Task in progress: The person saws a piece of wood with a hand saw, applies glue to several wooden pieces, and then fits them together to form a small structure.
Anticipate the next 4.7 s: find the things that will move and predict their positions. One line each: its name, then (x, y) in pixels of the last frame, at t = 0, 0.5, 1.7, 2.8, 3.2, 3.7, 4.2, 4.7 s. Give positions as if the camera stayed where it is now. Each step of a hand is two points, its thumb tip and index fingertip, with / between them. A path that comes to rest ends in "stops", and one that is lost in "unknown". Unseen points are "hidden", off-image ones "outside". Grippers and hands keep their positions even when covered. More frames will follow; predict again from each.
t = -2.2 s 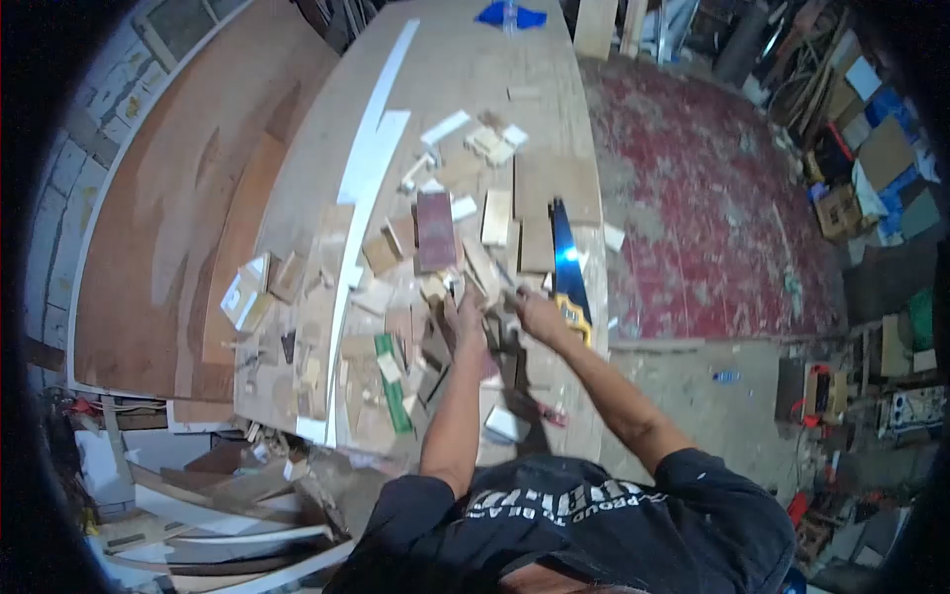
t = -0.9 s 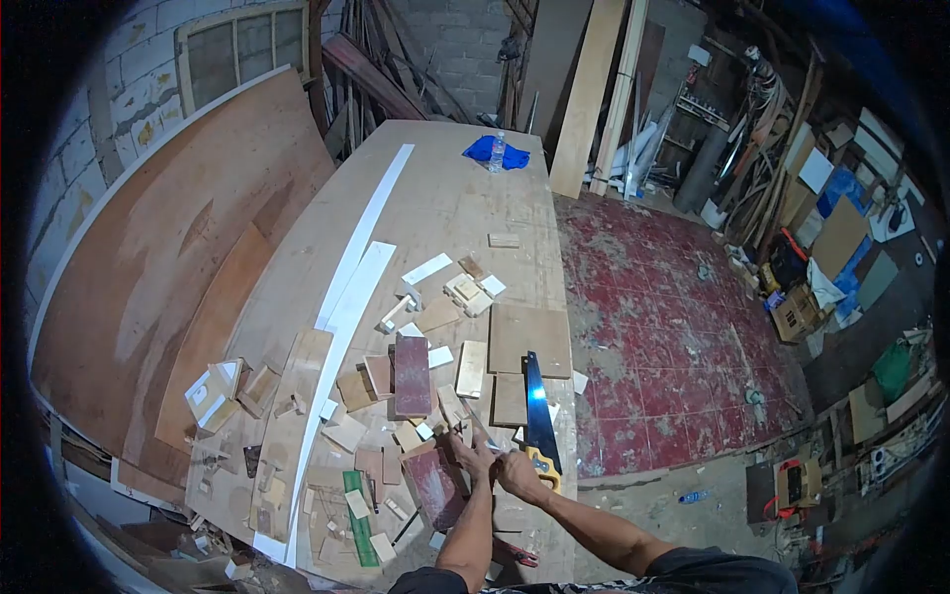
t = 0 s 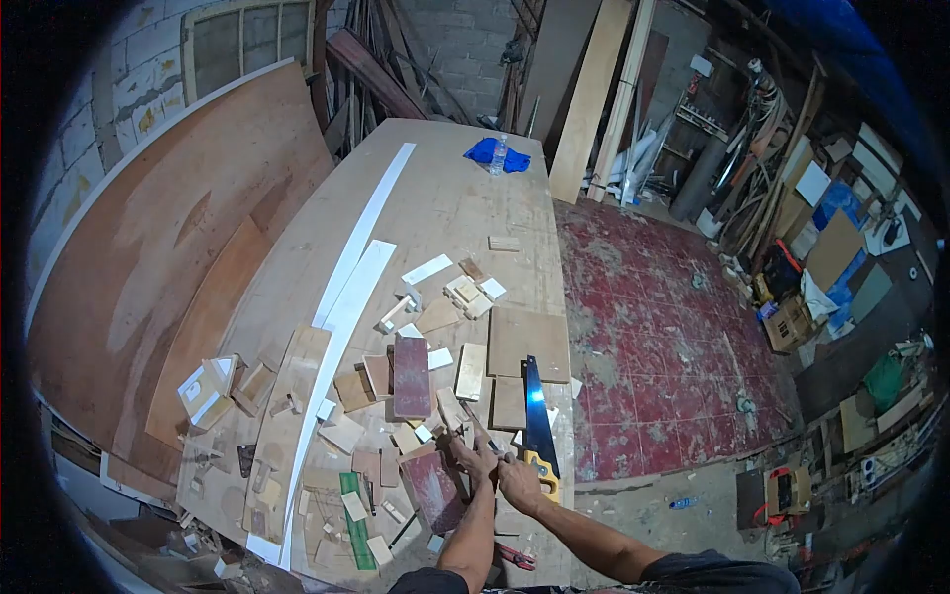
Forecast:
small plywood block assembly: (465, 437) (471, 437) (475, 432) (463, 465) (462, 503) (451, 509) stops
white glue applicator stick: (496, 450) hidden (498, 449) (512, 455) (500, 485) (488, 521) (488, 528) (498, 538)
left hand: (479, 431)/(455, 430) (487, 432)/(465, 431) (486, 427)/(467, 418) (451, 465)/(458, 461) (445, 505)/(462, 496) (430, 510)/(442, 508) stops
right hand: (502, 474)/(496, 471) (503, 463)/(509, 470) (502, 469)/(497, 459) (542, 471)/(541, 465) (534, 498)/(532, 487) (529, 543)/(525, 538) (527, 545)/(521, 535) (534, 550)/(529, 542)

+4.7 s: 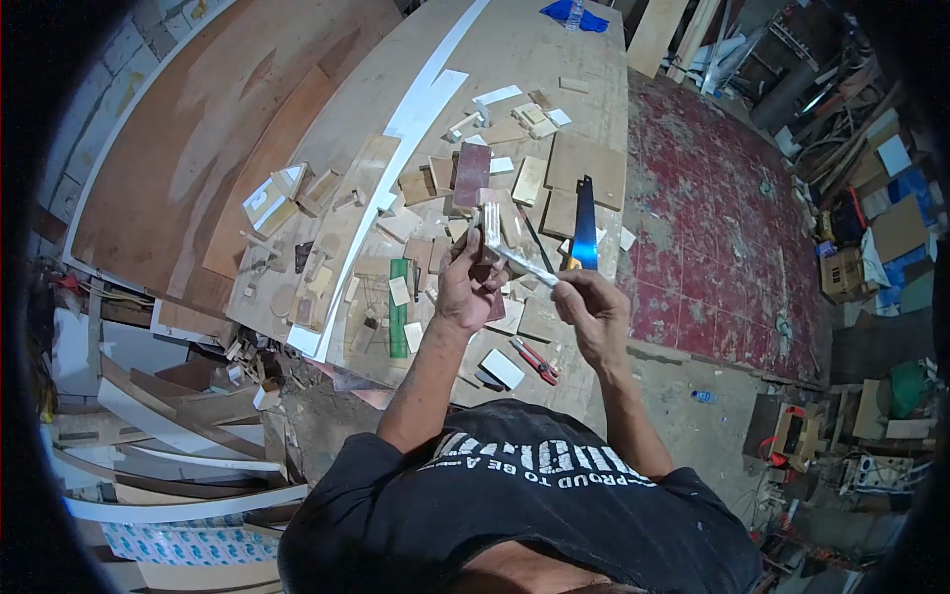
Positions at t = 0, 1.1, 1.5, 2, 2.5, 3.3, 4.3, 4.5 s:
small plywood block assembly: (490, 233) (506, 241) (496, 242) (491, 250) (477, 259) (461, 257) stops
white glue applicator stick: (528, 266) (545, 259) (523, 256) (538, 247) (505, 238) (486, 243) (498, 242) (501, 236)
left hand: (472, 233)/(487, 233) (489, 251)/(506, 246) (484, 252)/(491, 242) (511, 255)/(484, 232) (494, 266)/(457, 235) (484, 257)/(436, 237) (496, 260)/(456, 242) (492, 263)/(454, 243)
right hand: (560, 286)/(556, 280) (571, 280)/(578, 268) (557, 283)/(560, 270) (549, 299)/(553, 284) (521, 285)/(526, 276) (511, 295)/(512, 269) (524, 294)/(516, 279) (529, 285)/(520, 264)

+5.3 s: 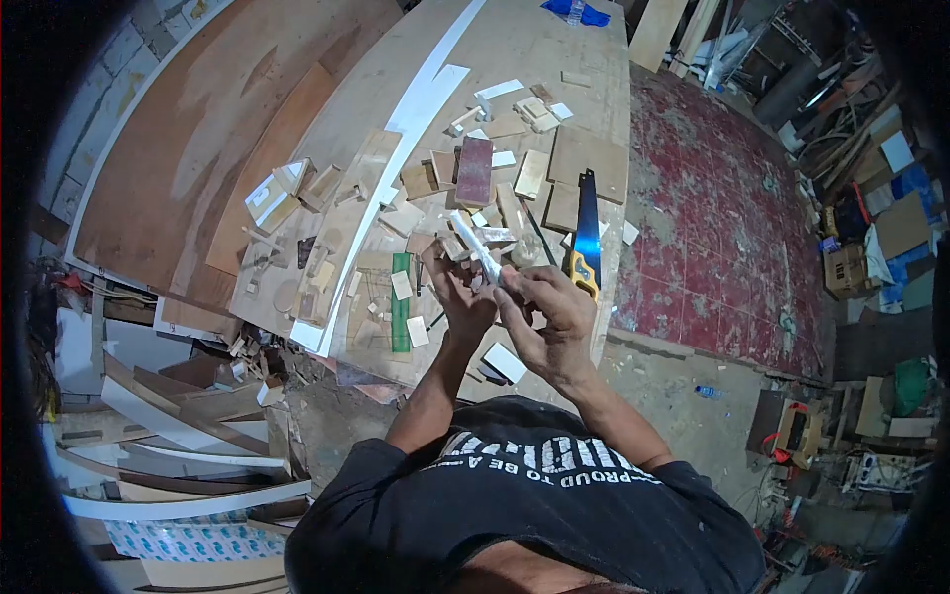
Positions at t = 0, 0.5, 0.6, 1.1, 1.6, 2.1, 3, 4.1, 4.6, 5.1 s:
small plywood block assembly: (478, 245) (478, 250) (479, 252) (491, 252) (485, 254) (495, 256) (504, 236) (517, 260) (492, 249) (475, 262)
white glue applicator stick: (477, 247) (492, 228) (492, 224) (510, 232) (538, 244) (550, 263) (555, 267) (531, 240) (578, 258) (565, 246)
left hand: (501, 269)/(455, 242) (497, 263)/(470, 241) (502, 265)/(479, 239) (511, 261)/(481, 241) (506, 263)/(476, 240) (514, 279)/(493, 242) (497, 255)/(496, 231) (507, 265)/(515, 242) (486, 262)/(485, 241) (480, 271)/(472, 256)
right hand: (505, 294)/(508, 276) (514, 276)/(518, 257) (519, 272)/(518, 252) (529, 289)/(522, 276) (570, 277)/(572, 257) (594, 267)/(579, 260) (590, 294)/(587, 276) (566, 264)/(561, 254) (604, 282)/(597, 272) (577, 261)/(582, 255)

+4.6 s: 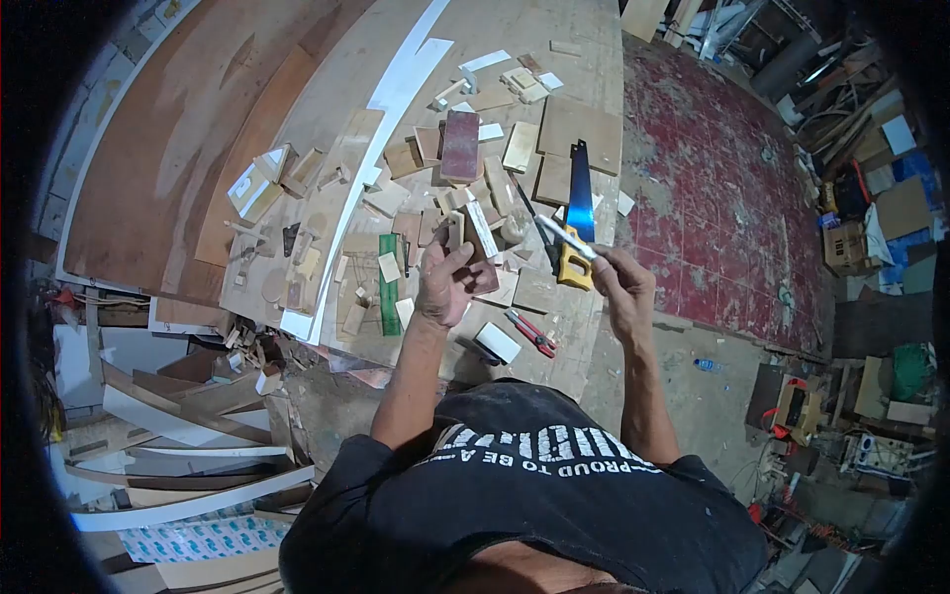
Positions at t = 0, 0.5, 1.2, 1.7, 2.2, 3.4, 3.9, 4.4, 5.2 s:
small plywood block assembly: (473, 232) (459, 243) (454, 260) (333, 227) (323, 223) stops
white glue applicator stick: (567, 238) (556, 222) (548, 221) (547, 217) (535, 212) (558, 212) (552, 243) (548, 254) (561, 255)
small plastic glue bottle: (511, 232) (511, 232) (511, 232) (511, 232) (511, 232) (540, 216) (526, 241) (511, 250) (535, 255)
left hand: (468, 245)/(466, 222) (466, 252)/(457, 236) (464, 271)/(448, 255) (343, 233)/(337, 225) (338, 232)/(328, 240) (531, 237)/(537, 199) (511, 263)/(513, 219) (505, 273)/(496, 228) (527, 281)/(521, 225)
right hand: (596, 263)/(589, 252) (569, 237)/(574, 231) (548, 222)/(547, 217) (559, 221)/(560, 217) (551, 211)/(551, 210) (559, 218)/(557, 223) (559, 234)/(558, 244) (563, 247)/(562, 257) (565, 253)/(565, 253)

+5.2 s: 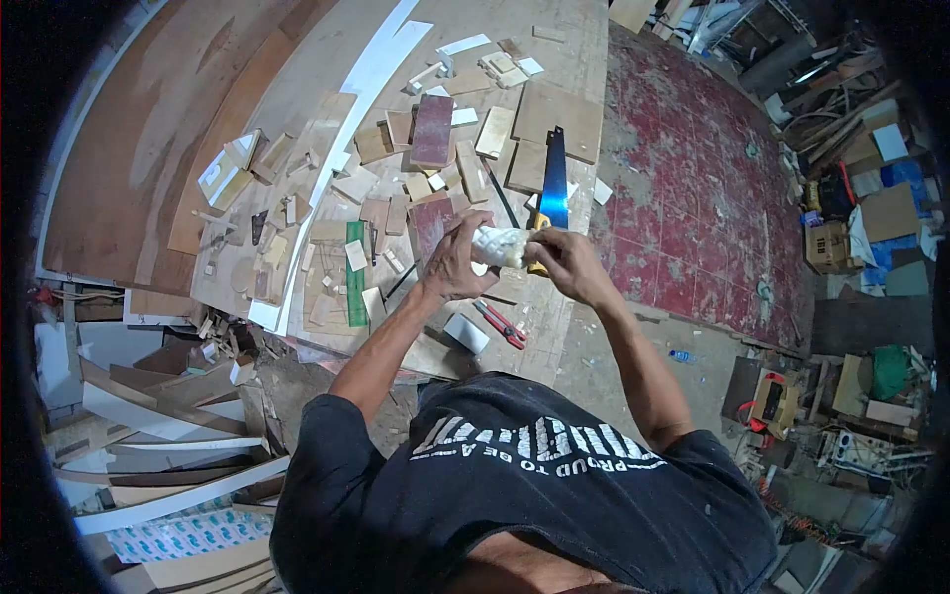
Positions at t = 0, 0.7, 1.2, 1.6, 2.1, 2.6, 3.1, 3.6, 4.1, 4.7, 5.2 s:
small plywood block assembly: (289, 209) (289, 209) (289, 209) (289, 209) (289, 209) (289, 209) (289, 209) (289, 209) (281, 203) (304, 195) (360, 247)
white glue applicator stick: (528, 247) (531, 259) (550, 243) (550, 240) (551, 244) (600, 269) (589, 277) (525, 286) (493, 278) (452, 203) (419, 228)
small plastic glue bottle: (500, 247) (499, 253) (509, 253) (509, 251) (493, 253) (490, 224) (496, 208) stops
left hand: (493, 272)/(487, 214) (485, 277)/(485, 223) (496, 280)/(492, 220) (493, 277)/(490, 209) (481, 276)/(472, 211) (504, 236)/(482, 211) (501, 220)/(478, 199) (304, 227)/(290, 235) (307, 219)/(278, 197) (318, 224)/(292, 165) (371, 291)/(352, 208)
right hand: (532, 244)/(533, 244) (547, 258)/(534, 257) (542, 243)/(542, 243) (555, 239)/(551, 242) (583, 229)/(578, 236) (627, 267)/(622, 269) (614, 271)/(608, 278) (551, 278)/(547, 286) (523, 271)/(518, 277) (490, 212)/(477, 211) (464, 251)/(463, 239)

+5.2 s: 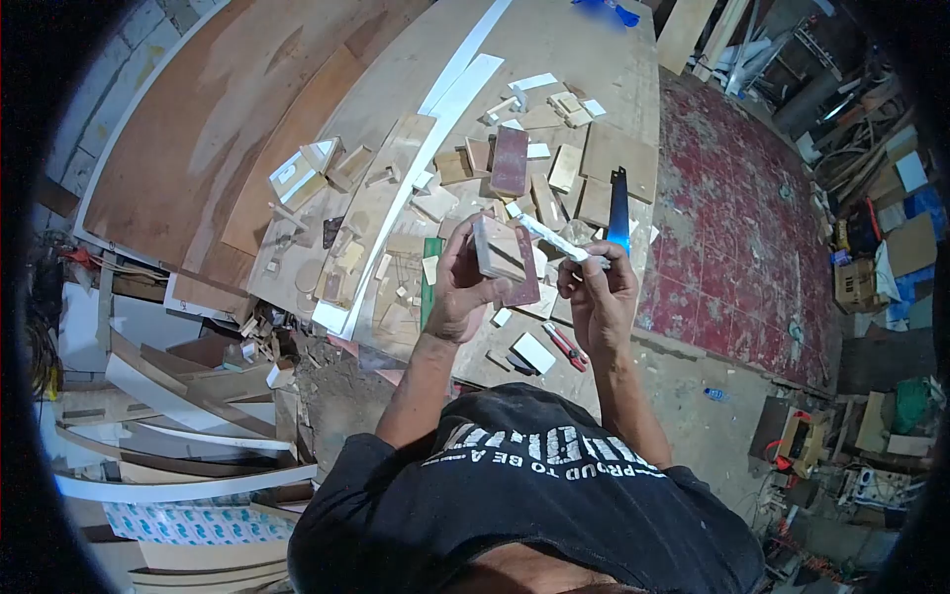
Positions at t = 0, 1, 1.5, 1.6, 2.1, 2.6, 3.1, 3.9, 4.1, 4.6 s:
small plywood block assembly: (499, 248) (498, 266) (496, 272) (495, 270) (499, 266) (498, 259) (488, 259) (494, 259) (507, 258) (498, 257)
white glue applicator stick: (552, 238) (509, 286) (542, 275) (537, 278) (533, 265) (534, 244) (528, 289) (521, 265) (515, 273) (506, 288)
left hand: (507, 287)/(488, 214) (454, 304)/(521, 269) (479, 320)/(516, 239) (478, 313)/(514, 237) (470, 306)/(509, 237) (475, 294)/(517, 242) (474, 292)/(507, 236) (474, 287)/(512, 242) (482, 290)/(518, 240) (476, 284)/(504, 234)
right hand: (591, 261)/(588, 251) (540, 321)/(552, 304) (565, 310)/(581, 301) (557, 318)/(569, 310) (550, 301)/(564, 294) (546, 291)/(559, 278) (544, 324)/(558, 315) (555, 305)/(557, 291) (547, 326)/(543, 309) (538, 332)/(534, 324)

